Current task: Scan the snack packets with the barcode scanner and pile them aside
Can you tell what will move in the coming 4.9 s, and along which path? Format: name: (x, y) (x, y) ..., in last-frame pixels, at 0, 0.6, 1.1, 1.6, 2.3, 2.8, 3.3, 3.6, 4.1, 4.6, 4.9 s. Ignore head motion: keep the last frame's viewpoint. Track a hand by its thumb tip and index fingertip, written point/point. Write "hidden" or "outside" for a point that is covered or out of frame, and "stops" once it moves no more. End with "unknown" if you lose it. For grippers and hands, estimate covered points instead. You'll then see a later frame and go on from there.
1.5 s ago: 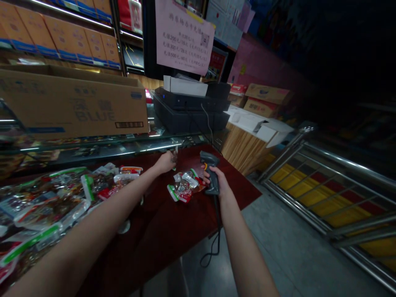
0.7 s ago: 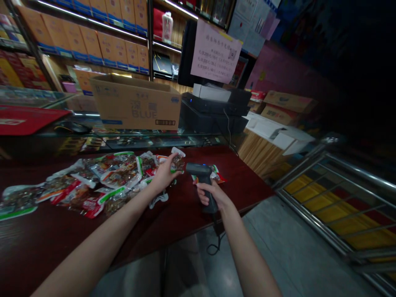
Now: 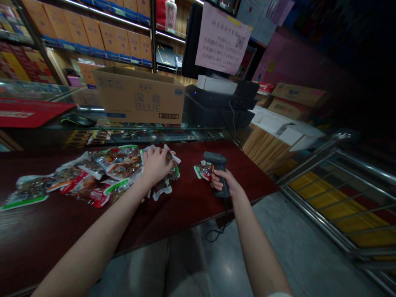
black handheld barcode scanner: (218, 170) (232, 170) (232, 170) (221, 171) (202, 175) (211, 170) (233, 170) (233, 170) (233, 170) (227, 175) (225, 176)
small green-edged snack packet: (214, 165) (214, 165) (214, 165) (214, 165) (214, 165) (214, 165) (214, 165) (214, 165) (212, 163) (192, 157) (196, 160)
green and white snack packet: (201, 171) (201, 171) (203, 163) (178, 155) (175, 155) (173, 157) stops
left hand: (172, 161)/(169, 150) (190, 165)/(189, 158) (199, 173)/(197, 164) (175, 155)/(177, 151) (171, 156)/(174, 151) (167, 156)/(169, 150) (180, 167)/(181, 163) (192, 167)/(192, 161) (209, 168)/(205, 159) (190, 163)/(188, 155) (193, 166)/(191, 157)
right hand: (213, 172)/(215, 174) (228, 169)/(227, 172) (228, 169)/(228, 172) (217, 170)/(214, 170) (195, 176)/(195, 173) (207, 172)/(204, 170) (230, 168)/(228, 168) (229, 169)/(228, 169) (229, 167)/(229, 169) (225, 174)/(220, 175) (222, 176)/(219, 177)

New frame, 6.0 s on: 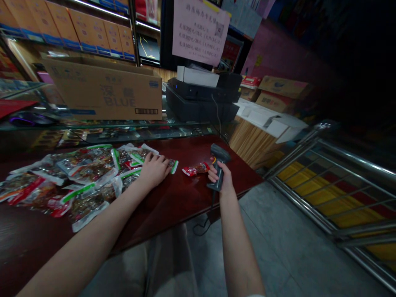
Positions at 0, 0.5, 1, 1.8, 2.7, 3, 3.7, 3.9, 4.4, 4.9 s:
black handheld barcode scanner: (218, 163) (220, 163) (209, 170) (207, 172) (191, 169) (168, 166) (126, 163) (128, 168) (132, 171) (134, 171)
small red snack packet: (196, 169) (199, 168) (172, 157) (174, 162) (169, 171) (167, 168) (163, 164) (167, 150) (154, 159) (151, 160)
left hand: (171, 167)/(170, 165) (193, 173)/(189, 167) (170, 164)/(166, 154) (171, 169)/(170, 162) (174, 163)/(178, 167) (170, 162)/(175, 162) (130, 154)/(142, 169) (131, 159)/(143, 174) (137, 162)/(147, 177) (141, 162)/(146, 176)
right hand: (217, 161)/(212, 160) (218, 161)/(214, 159) (207, 170)/(202, 170) (203, 173)/(200, 173) (190, 171)/(196, 166) unknown

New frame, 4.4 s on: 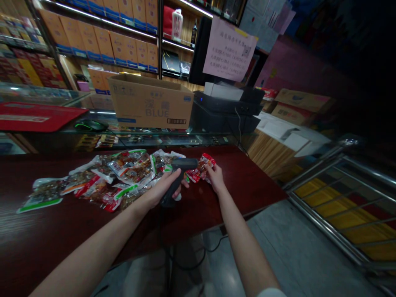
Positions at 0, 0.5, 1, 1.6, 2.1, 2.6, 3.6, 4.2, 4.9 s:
black handheld barcode scanner: (176, 177) (179, 176) (178, 176) (176, 175) (169, 172) (170, 171) (178, 176) (159, 167) (154, 166)
small red snack packet: (201, 167) (201, 169) (200, 169) (209, 165) (224, 162) (233, 164) stops
small green-edged snack packet: (197, 171) (197, 171) (197, 171) (197, 171) (197, 171) (200, 167) (204, 162) (223, 161) (225, 160)
left hand: (183, 168)/(186, 183) (187, 169)/(186, 182) (186, 168)/(186, 181) (183, 167)/(184, 175) (176, 162)/(177, 172) (177, 163)/(178, 170) (186, 169)/(184, 179) (166, 156)/(168, 168) (162, 154)/(162, 163)
right hand: (204, 164)/(205, 166) (203, 166)/(202, 167) (203, 166)/(203, 166) (213, 162)/(216, 162) (222, 164)/(227, 160) (201, 172)/(206, 167) (201, 168)/(203, 162) (222, 166)/(235, 162) unknown

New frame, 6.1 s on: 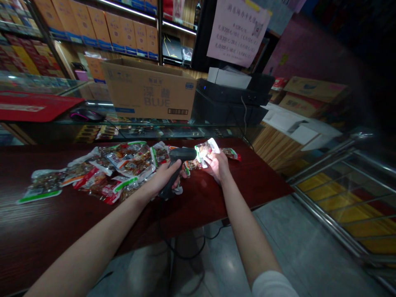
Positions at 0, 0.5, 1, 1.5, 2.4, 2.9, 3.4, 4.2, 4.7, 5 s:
black handheld barcode scanner: (175, 167) (176, 167) (159, 162) (158, 163) (166, 165) (165, 164) (159, 159) (166, 162) (173, 160) (174, 160)
green and white snack packet: (207, 152) (207, 152) (223, 155) (210, 160) stops
orange and white snack packet: (194, 163) (194, 163) (194, 163) (199, 164) (203, 162) (209, 159) (229, 163) (233, 171) stops
green and white snack packet: hidden hidden (194, 155) (194, 155) (194, 155) (194, 155) (194, 155) (204, 151) (204, 147) (203, 147)
left hand: (183, 159)/(183, 173) (183, 159)/(185, 175) (168, 153)/(171, 164) (167, 151)/(170, 162) (173, 157)/(172, 173) (170, 155)/(172, 170) (163, 148)/(170, 162) (180, 143)/(180, 152) (181, 147)/(182, 159) (180, 148)/(181, 161)
right hand: (212, 154)/(213, 151) (212, 154)/(214, 151) (224, 154)/(229, 147) (194, 167)/(199, 160) (200, 161)/(205, 146) (207, 157)/(215, 145) (212, 153)/(216, 146) (205, 147)/(213, 146) (206, 144)/(209, 140) (206, 143)/(208, 141)

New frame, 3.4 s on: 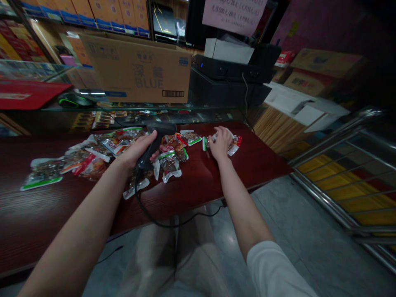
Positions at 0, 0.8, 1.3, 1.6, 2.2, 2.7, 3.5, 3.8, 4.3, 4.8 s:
black handheld barcode scanner: (154, 143) (163, 146) (170, 143) (170, 143) (149, 143) (149, 149) (160, 146) (162, 148) (162, 148) (158, 148)
orange and white snack packet: (226, 143) (231, 151) stops
green and white snack packet: (191, 137) (201, 132) (200, 128) (199, 128) (222, 135) (224, 138) (224, 138) (224, 138) (224, 138) hidden
red-edged clear snack packet: (174, 143) (174, 143) (174, 143) (174, 143) (174, 143) (174, 143) (194, 134) (191, 139) (189, 141) (216, 138)
left hand: (158, 131)/(166, 145) (175, 125)/(177, 135) (177, 129)/(179, 143) (176, 130)/(178, 144) (156, 131)/(161, 143) (153, 135)/(160, 145) (163, 136)/(170, 148) (168, 136)/(172, 148) (167, 135)/(171, 148) (161, 135)/(170, 144)
right hand: (211, 136)/(215, 129) (203, 130)/(211, 129) (204, 127)/(207, 123) (204, 126)/(206, 123) (225, 132)/(235, 125) (178, 148)/(184, 138) (207, 126)/(208, 129) (202, 128)/(203, 131) (200, 129)/(202, 132) (224, 133)/(232, 127)

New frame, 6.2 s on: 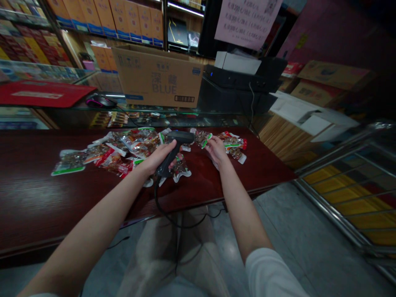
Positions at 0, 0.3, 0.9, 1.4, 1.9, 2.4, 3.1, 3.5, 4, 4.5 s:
black handheld barcode scanner: (173, 149) (176, 149) (162, 148) (158, 144) (160, 142) (171, 148) (171, 152) (165, 148) (155, 143) (158, 146)
small green-edged snack packet: (202, 138) (202, 135) (228, 139) (231, 142) stops
small orange-edged snack packet: (184, 142) (184, 142) (184, 142) (181, 141) (198, 131) (201, 136) (198, 136) (219, 135) (214, 142) hidden
green and white snack packet: hidden hidden hidden hidden (180, 146) (180, 146) (180, 146) (180, 146) (180, 146) (203, 134)
left hand: (178, 139)/(181, 151) (181, 140)/(183, 152) (167, 131)/(173, 144) (162, 128)/(170, 138) (163, 129)/(170, 139) (175, 135)/(182, 143) (180, 136)/(185, 146) (170, 134)/(178, 143) (158, 129)/(167, 136) (163, 130)/(170, 139)
right hand: (207, 139)/(210, 138) (207, 138)/(210, 137) (227, 138)/(230, 132) (186, 144)/(191, 134) (193, 140)/(204, 127) (197, 143)/(200, 136) (196, 144)/(198, 136) (213, 140)/(224, 133) (192, 143)/(198, 138) (200, 137)/(206, 134)

